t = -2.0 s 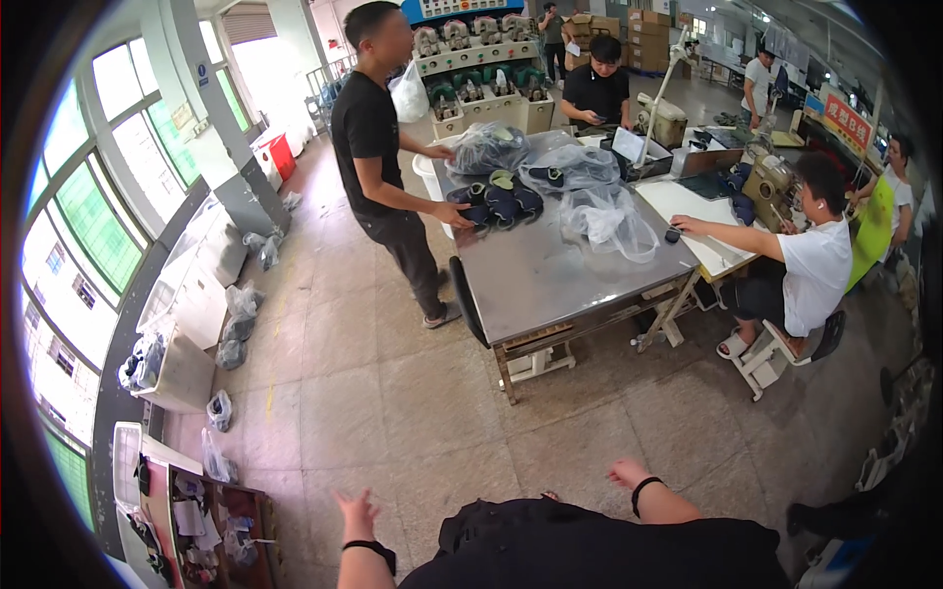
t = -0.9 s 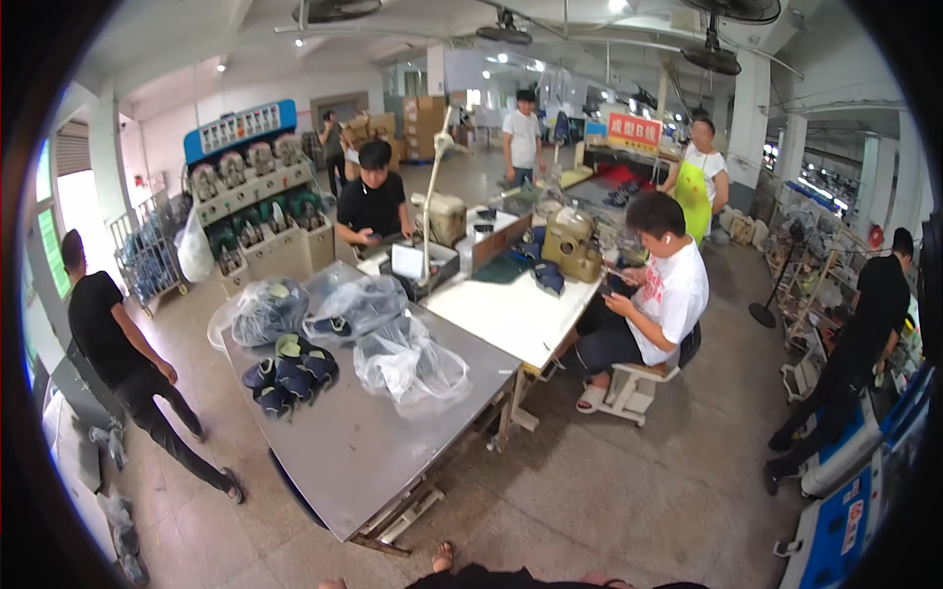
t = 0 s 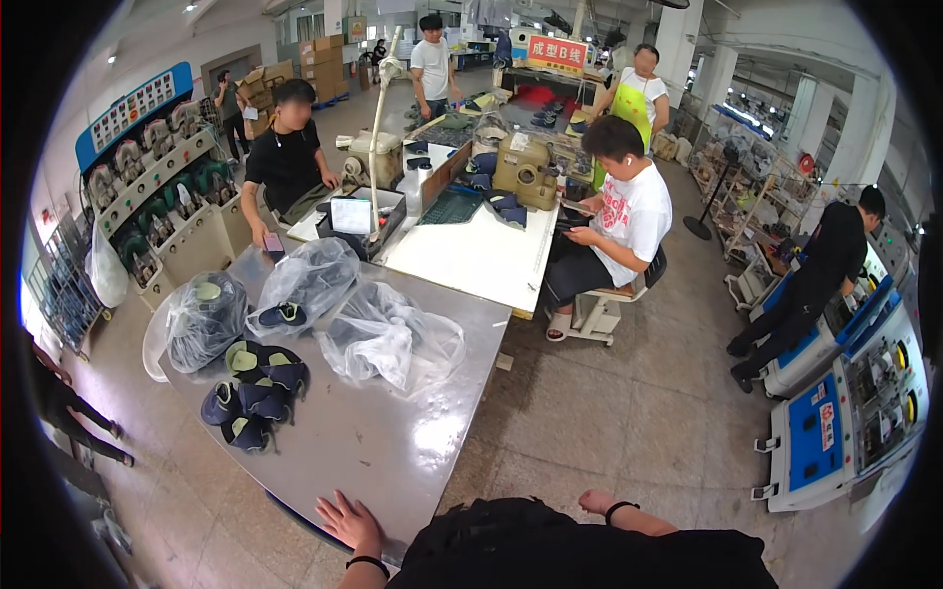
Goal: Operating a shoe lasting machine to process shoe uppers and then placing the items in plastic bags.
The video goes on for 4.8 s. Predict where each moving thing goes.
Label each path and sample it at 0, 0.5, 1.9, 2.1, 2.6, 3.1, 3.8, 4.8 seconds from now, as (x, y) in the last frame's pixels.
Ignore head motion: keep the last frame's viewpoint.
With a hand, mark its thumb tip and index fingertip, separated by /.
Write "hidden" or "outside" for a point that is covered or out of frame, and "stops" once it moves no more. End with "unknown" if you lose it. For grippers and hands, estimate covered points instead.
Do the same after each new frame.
left hand: (357, 506)/(334, 493) (360, 508)/(337, 494) (363, 507)/(339, 495) (363, 506)/(339, 494) (365, 505)/(341, 493) (350, 505)/(322, 495) (250, 497)/(226, 507) (284, 478)/(261, 467)
right hand: (577, 502)/(578, 506) (554, 489)/(558, 491) (552, 496)/(557, 494) (541, 492)/(547, 488) (541, 485)/(543, 484) (552, 480)/(553, 480) (547, 483)/(550, 478) (411, 432)/(404, 428)

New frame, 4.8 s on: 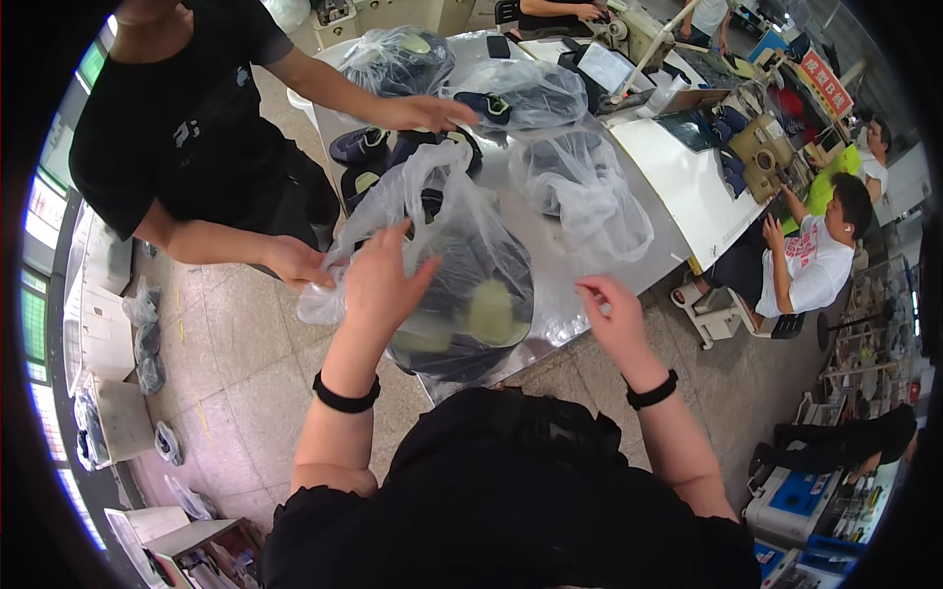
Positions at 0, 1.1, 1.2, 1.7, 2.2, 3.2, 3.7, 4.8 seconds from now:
navy shoe upper with green lining: hidden (459, 232) (459, 232) (459, 232) (459, 232) (483, 241) (467, 158) (430, 289)
left hand: (428, 255)/(408, 229) (428, 222)/(439, 204) (428, 238)/(442, 213) (486, 330)/(497, 301) (483, 334)/(497, 308) (486, 311)/(491, 279) (462, 233)/(431, 205) (457, 332)/(450, 299)
right hand: (586, 294)/(582, 286) (488, 266)/(478, 259) (484, 296)/(474, 293) (490, 223)/(480, 198) (494, 213)/(498, 194) (500, 205)/(502, 200) (515, 175)/(504, 174) (453, 204)/(443, 210)

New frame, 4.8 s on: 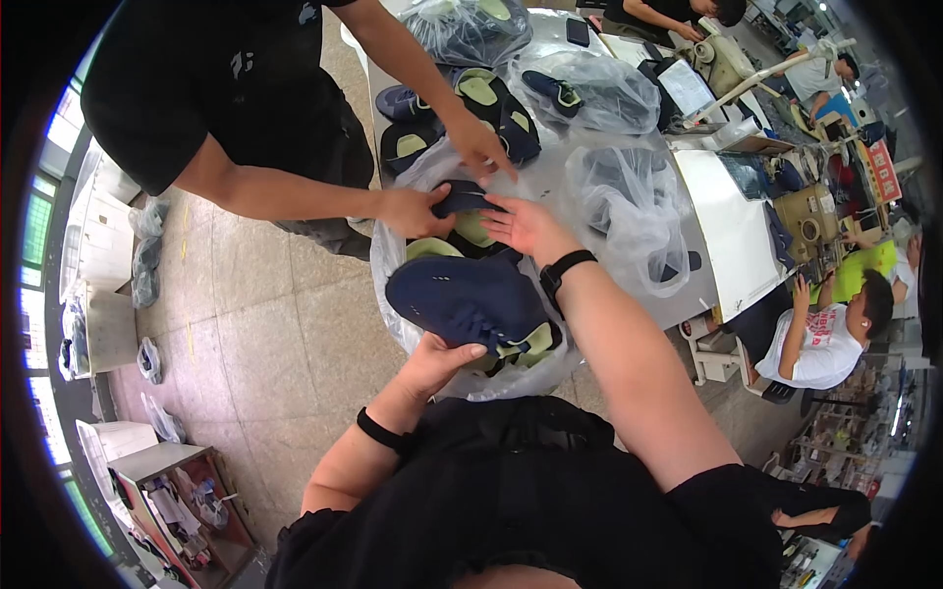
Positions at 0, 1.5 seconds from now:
navy shoe upper with green lining: (466, 303) (446, 379)
navy shoe upper with green lining: (466, 203) (508, 251)
left hand: (482, 349)/(480, 307) (418, 413)/(450, 380)
right hand: (501, 196)/(488, 198) (513, 307)/(516, 301)

